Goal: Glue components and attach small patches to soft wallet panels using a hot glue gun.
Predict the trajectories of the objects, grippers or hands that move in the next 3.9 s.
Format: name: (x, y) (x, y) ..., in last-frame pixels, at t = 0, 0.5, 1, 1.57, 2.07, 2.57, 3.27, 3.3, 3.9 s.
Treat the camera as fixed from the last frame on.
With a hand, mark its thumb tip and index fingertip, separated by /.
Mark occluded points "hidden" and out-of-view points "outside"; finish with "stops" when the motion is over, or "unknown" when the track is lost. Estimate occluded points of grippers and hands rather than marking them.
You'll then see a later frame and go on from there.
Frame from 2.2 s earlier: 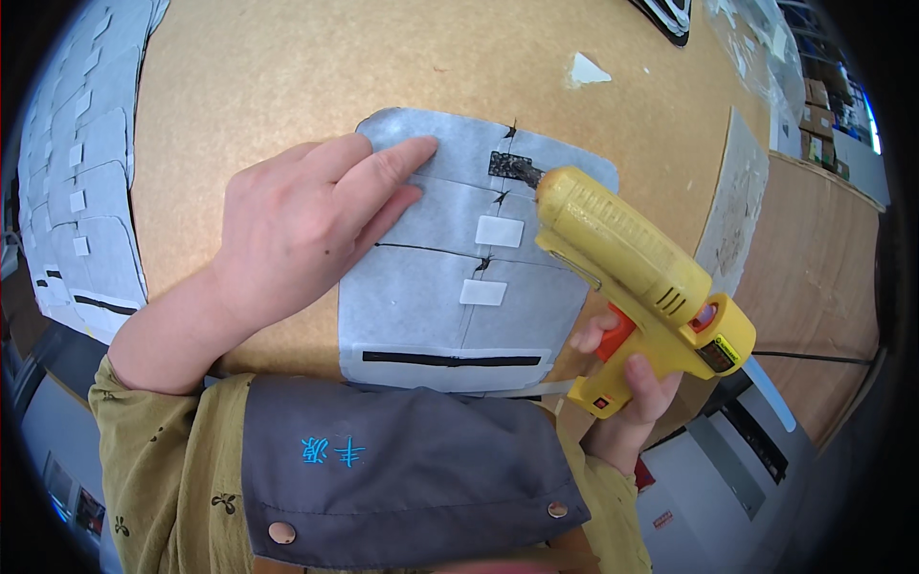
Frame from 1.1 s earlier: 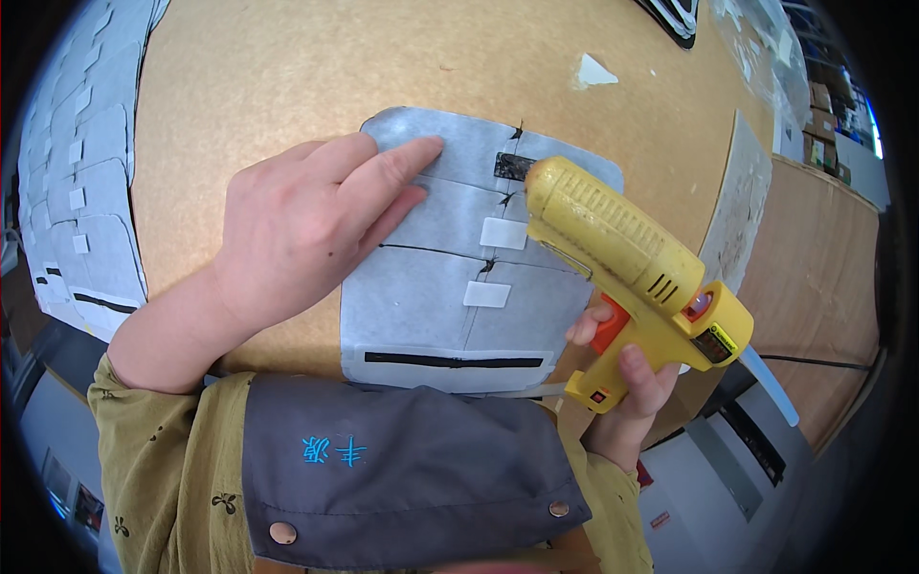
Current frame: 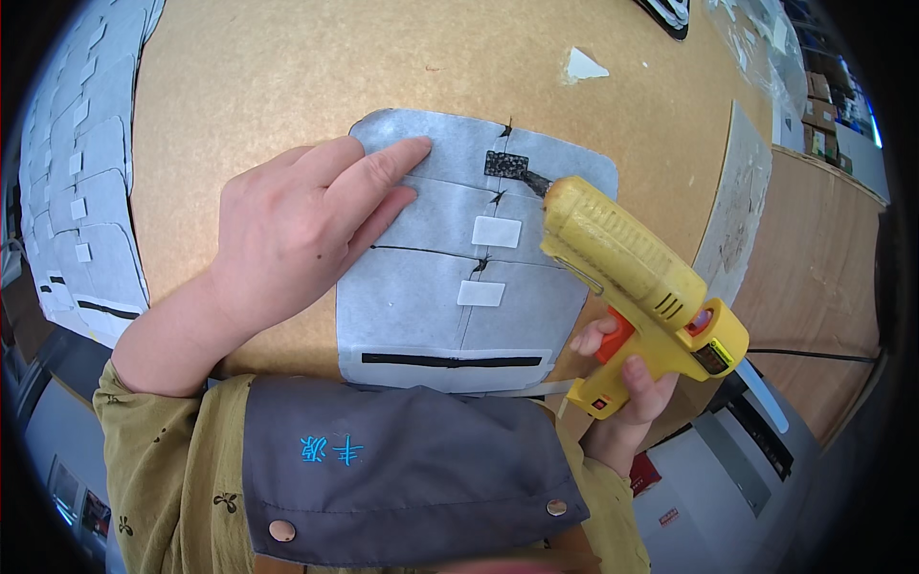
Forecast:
yellow hot glue gun: (640, 287) (642, 283) (641, 276) (730, 294) (724, 272) (728, 296) stops
bunch of small white patches: hidden hidden hidden (291, 250) (324, 349) (388, 370) (374, 327) (376, 326) hidden
small white patch: hidden hidden hidden hidden hidden hidden (449, 346) (447, 346) (498, 190)
left hand: (388, 195)/(426, 144) (388, 193)/(426, 145) (400, 192)/(433, 147) (320, 171)/(378, 182) (330, 355)/(409, 300) (432, 317)/(470, 337) (435, 336)/(445, 338) (434, 341)/(441, 342) (438, 182)/(443, 171)
right hand: (620, 365)/(621, 289) (634, 359)/(619, 296) (635, 351)/(626, 284) (734, 319)/(727, 285) (713, 323)/(709, 298) (486, 369)/(517, 355) (483, 362)/(493, 364) (481, 360)/(493, 361) (511, 203)/(530, 207)

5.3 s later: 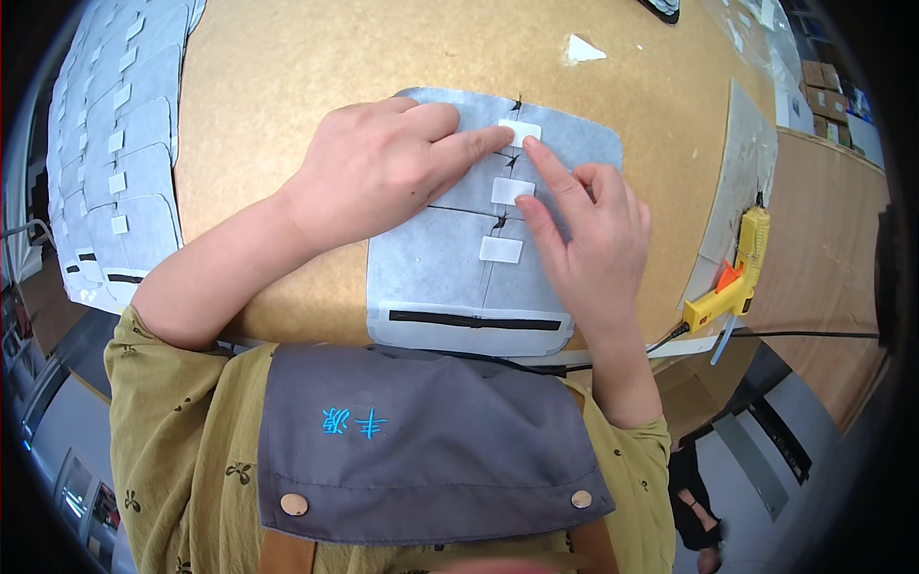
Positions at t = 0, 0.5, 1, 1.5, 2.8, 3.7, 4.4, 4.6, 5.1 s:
stack of gray wallet panels with white patches: (488, 230) (488, 230) (488, 230) (488, 230) (486, 234) (503, 245) (472, 222) (424, 37) hidden
small white patch: (520, 133) (520, 130) (517, 126) (520, 128) (528, 139) (521, 140) (532, 112) outside hidden
left hand: (460, 155)/(505, 136) (409, 248)/(410, 238) (402, 259)/(403, 250) (341, 313)/(308, 319) (404, 130)/(367, 133) (418, 177)/(355, 203) (385, 174)/(349, 184) outside/(301, 10) unknown
right hand: (526, 204)/(534, 147) (525, 191)/(533, 140) (525, 188)/(534, 136) (568, 160)/(546, 115) (527, 282)/(496, 260) (504, 279)/(485, 264) (568, 268)/(574, 252) (585, 253)/(585, 237) (586, 256)/(584, 242)

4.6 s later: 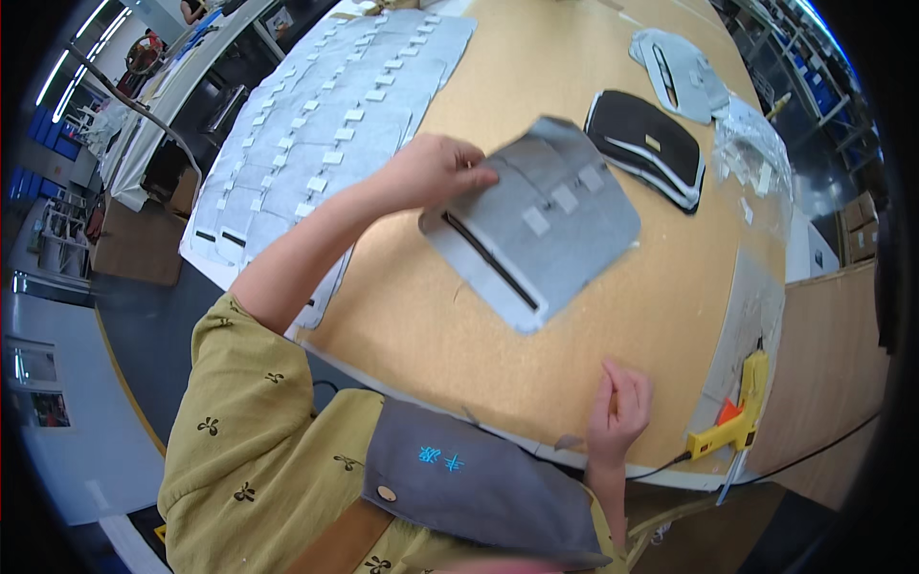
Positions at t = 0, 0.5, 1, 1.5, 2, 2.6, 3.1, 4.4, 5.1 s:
stack of gray wallet panels with white patches: (534, 220) (477, 58) (470, 62) stops
small white patch: (590, 178) (494, 26) (492, 29) (492, 29) (492, 29) (492, 29) (492, 29) hidden hidden
gray and black wallet panel: hidden hidden hidden hidden hidden (619, 153) (514, 246) (560, 321) (571, 291)
gray and black wallet panel: (646, 133) (646, 133) (646, 133) (649, 133) (648, 135) (665, 124) (580, 259) (601, 399) (534, 354)
left hand: (490, 177)/(470, 178) (444, 42)/(436, 43) (578, 109)/(577, 90) (627, 162)/(622, 121) (621, 151)/(621, 124) (628, 95)/(622, 89) (559, 201)/(548, 199) (487, 263)/(470, 236) (528, 280)/(501, 288)
right hand: (606, 376)/(606, 361) (607, 383)/(607, 371) (592, 377)/(596, 364) (580, 381)/(585, 366) (580, 379)/(584, 364) (580, 378)/(584, 364) (578, 376)/(592, 357) (593, 345)/(607, 327) (602, 368)/(604, 346)

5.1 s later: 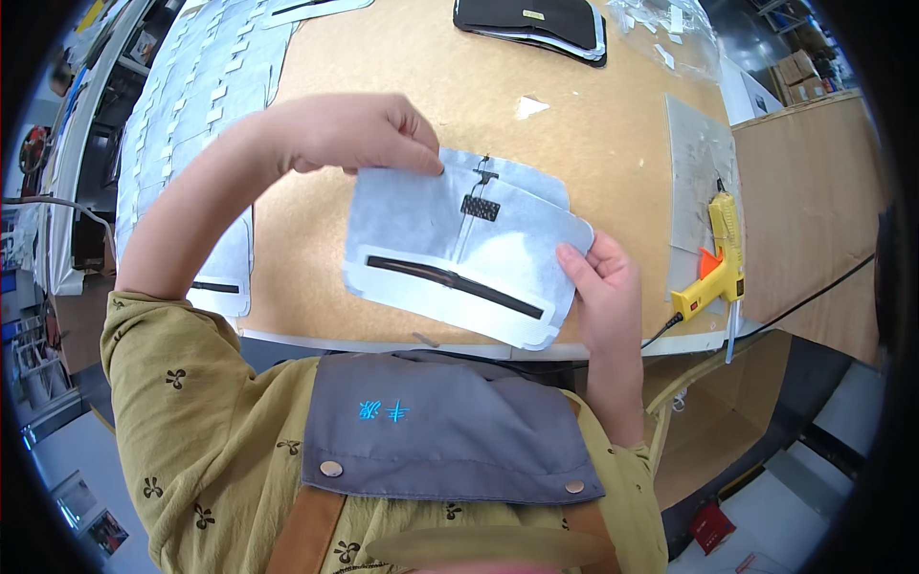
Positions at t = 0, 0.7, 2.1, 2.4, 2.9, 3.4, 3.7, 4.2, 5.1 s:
gray and black wallet panel: (464, 255) (470, 245) (480, 186) stops
gray and black wallet panel: (528, 14) (528, 14) (517, 3) outside (487, 227) (458, 271) (469, 261) (480, 259) (478, 263)
left hand: (430, 177)/(406, 196) (434, 186)/(412, 181) (420, 157)/(411, 151) (418, 157)/(411, 152) (391, 141)/(413, 173) (401, 216)/(378, 222) (410, 218)/(388, 222) (416, 223)/(392, 228) (389, 202)/(373, 187)
right hand: (552, 248)/(548, 224) (549, 228)/(565, 232) (535, 32)/(542, 6) outside (562, 180)/(557, 183) (527, 240)/(538, 241) (538, 220)/(552, 222) (545, 212)/(559, 212) (693, 266)/(710, 286)

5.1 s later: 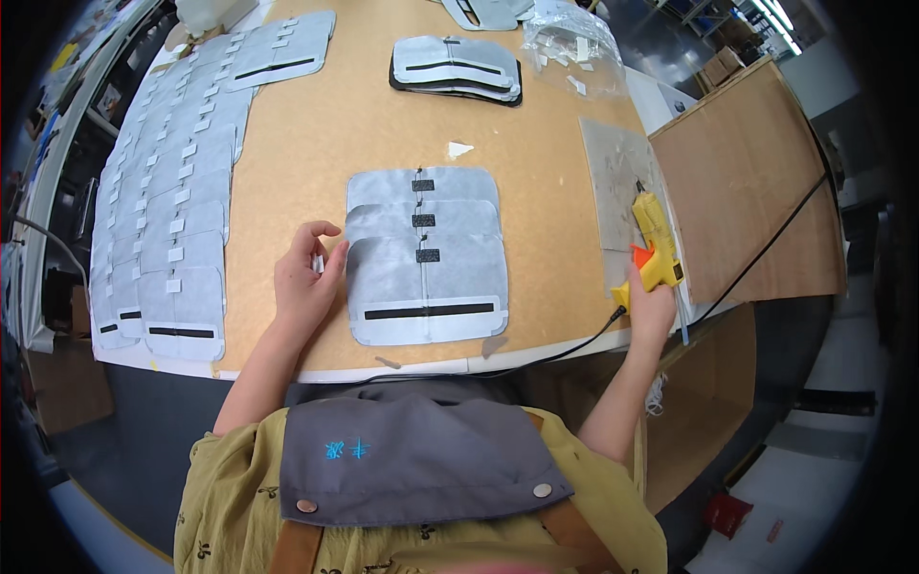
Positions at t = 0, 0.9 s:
yellow hot glue gun: (655, 250) (722, 271)
right hand: (631, 267)/(652, 282) (686, 305)/(693, 261)

